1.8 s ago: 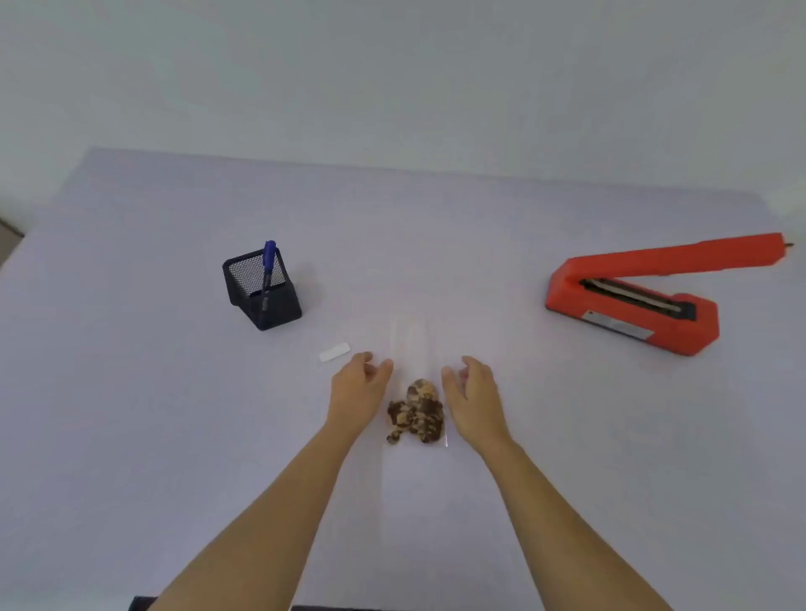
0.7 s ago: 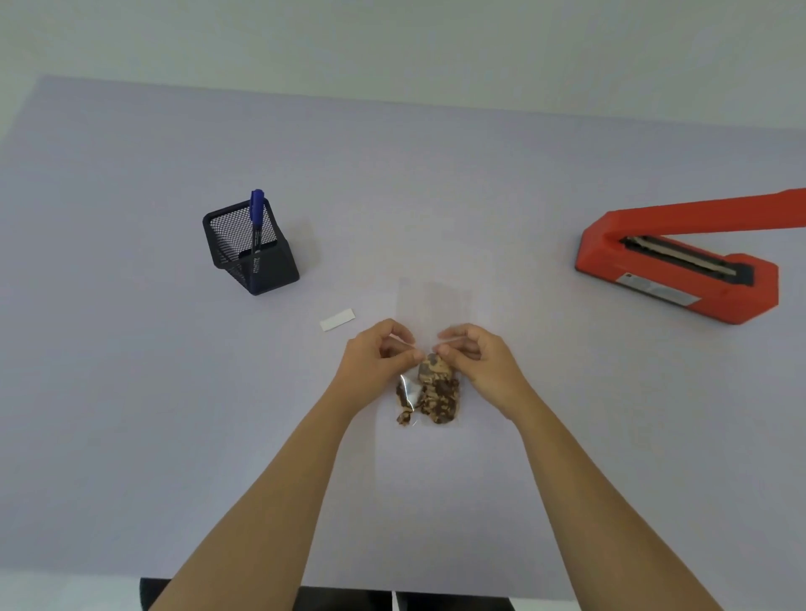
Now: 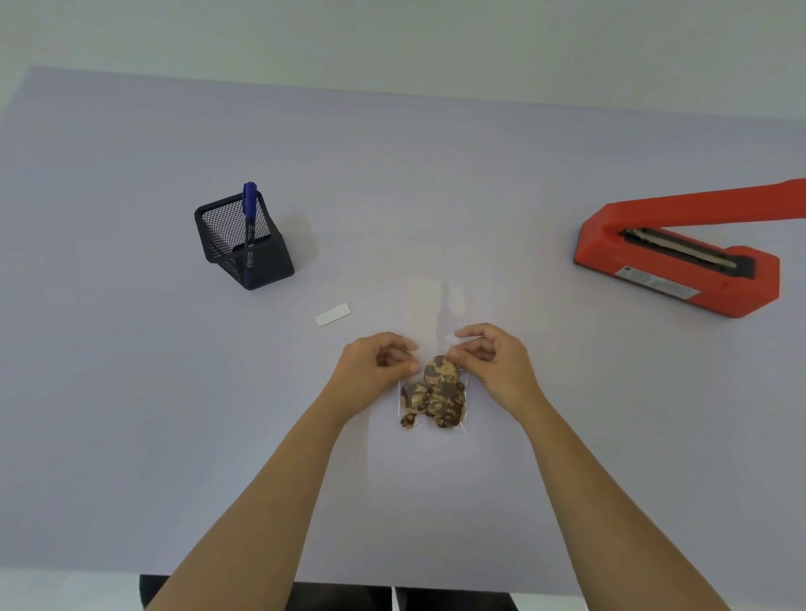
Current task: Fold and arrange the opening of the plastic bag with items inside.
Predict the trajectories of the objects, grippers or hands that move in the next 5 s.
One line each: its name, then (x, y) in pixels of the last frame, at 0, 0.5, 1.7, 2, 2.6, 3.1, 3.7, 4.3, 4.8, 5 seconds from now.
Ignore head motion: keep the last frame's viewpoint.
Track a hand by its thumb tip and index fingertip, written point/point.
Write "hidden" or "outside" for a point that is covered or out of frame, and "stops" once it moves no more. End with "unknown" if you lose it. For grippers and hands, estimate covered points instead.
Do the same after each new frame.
left hand: (417, 367)/(417, 350) (418, 365)/(403, 328) (413, 349)/(412, 347) (413, 348)/(419, 342) (416, 339)/(420, 337) (421, 345)/(424, 306) (422, 346)/(425, 306) (416, 351)/(423, 334) (423, 346)/(425, 294) (424, 346)/(426, 292)
right hand: (448, 352)/(455, 336) (445, 349)/(469, 321) (434, 342)/(435, 342) (452, 338)/(449, 337) (457, 344)/(441, 339) (454, 342)/(448, 307) (457, 343)/(442, 310) (458, 347)/(446, 335) (455, 344)/(450, 300) (452, 344)/(451, 293)

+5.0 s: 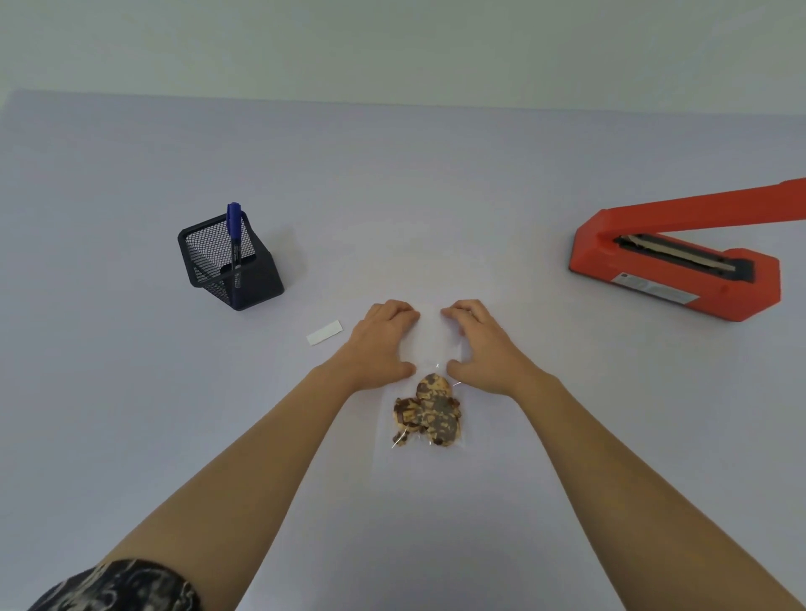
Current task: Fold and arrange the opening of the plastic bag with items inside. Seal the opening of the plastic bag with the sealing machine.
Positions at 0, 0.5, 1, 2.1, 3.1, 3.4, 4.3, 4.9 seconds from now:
clear plastic bag of dried mushrooms: (429, 383) (473, 367) (473, 367) (473, 367) (481, 393) (645, 403) (719, 399) (716, 397)
red heat sealing machine: (675, 271) (675, 271) (670, 278) (664, 329) (664, 329) (664, 329) (664, 329) (674, 327)
left hand: (417, 364)/(417, 308) (527, 303)/(517, 254) (598, 272)/(595, 232) (575, 272)/(544, 242) (448, 357)/(451, 363) (568, 357)/(573, 364) (632, 350)/(637, 365) (633, 346)/(636, 362)
right hand: (445, 361)/(443, 308) (610, 312)/(637, 293) (700, 329)/(764, 300) (678, 418)/(742, 393) (492, 360)/(494, 362) (629, 373)/(616, 371) outside outside/(797, 164)

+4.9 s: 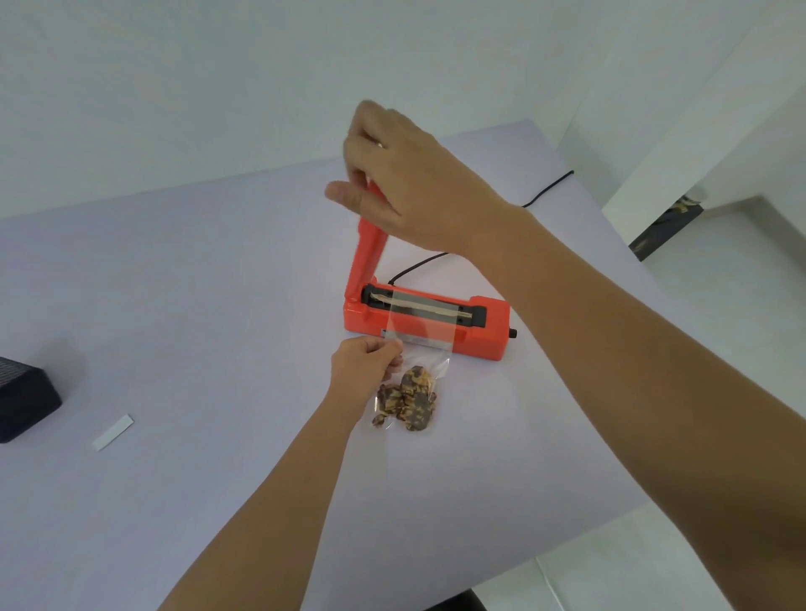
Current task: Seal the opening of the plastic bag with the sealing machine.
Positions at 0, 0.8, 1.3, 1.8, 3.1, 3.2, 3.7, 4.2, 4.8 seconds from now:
left hand: (395, 343)/(401, 356) (397, 343)/(400, 356) (395, 346)/(399, 357) (394, 347)/(398, 356) (396, 346)/(399, 354) (396, 347)/(399, 354) (395, 346)/(399, 355) (395, 346)/(399, 357) (396, 316)/(397, 340)
right hand: (340, 182)/(363, 183) (477, 295)/(475, 275) (479, 299)/(477, 271) (476, 299)/(476, 275) (478, 299)/(476, 275) (478, 299)/(476, 275) (470, 303)/(474, 268) (392, 231)/(399, 165) (453, 356)/(480, 280)

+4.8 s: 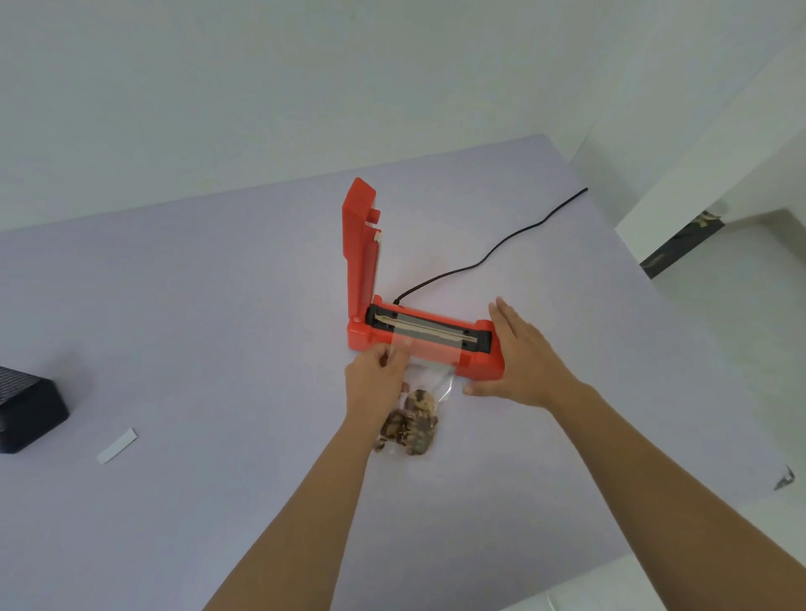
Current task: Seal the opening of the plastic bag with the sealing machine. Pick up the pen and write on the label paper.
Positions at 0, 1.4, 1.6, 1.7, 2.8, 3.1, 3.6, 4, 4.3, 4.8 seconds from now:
clear plastic bag of dried mushrooms: (418, 394) (347, 420) (299, 457) (290, 464) (250, 470) stops
red heat sealing machine: (427, 340) (441, 323) stops
blue marker pen: hidden outside outside outside outside outside outside (40, 304) (93, 307) (121, 388)
small blue pen cap: hidden hidden hidden hidden hidden hidden outside (7, 374) (20, 425) (13, 504)
left hand: (403, 338)/(404, 362) (300, 382)/(307, 385) (252, 410)/(261, 419) (249, 412)/(255, 423) outside outside outside outside/(6, 392) (3, 435)/(19, 454) outside/(3, 511)
right hand: (461, 381)/(491, 302) (366, 447)/(367, 411) (318, 475)/(318, 461) (313, 482)/(316, 471) outside outside outside outside (70, 303)/(46, 345) (61, 393)/(70, 429)

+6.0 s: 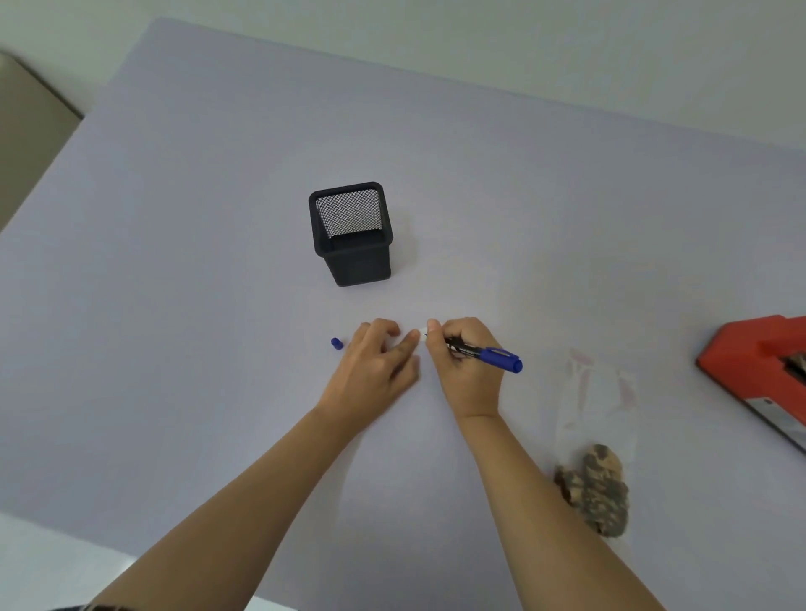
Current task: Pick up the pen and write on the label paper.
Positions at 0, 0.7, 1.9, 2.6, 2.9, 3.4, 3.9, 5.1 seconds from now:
blue marker pen: (479, 353) (475, 345) (467, 336) (469, 337) (469, 339) (467, 342) stops

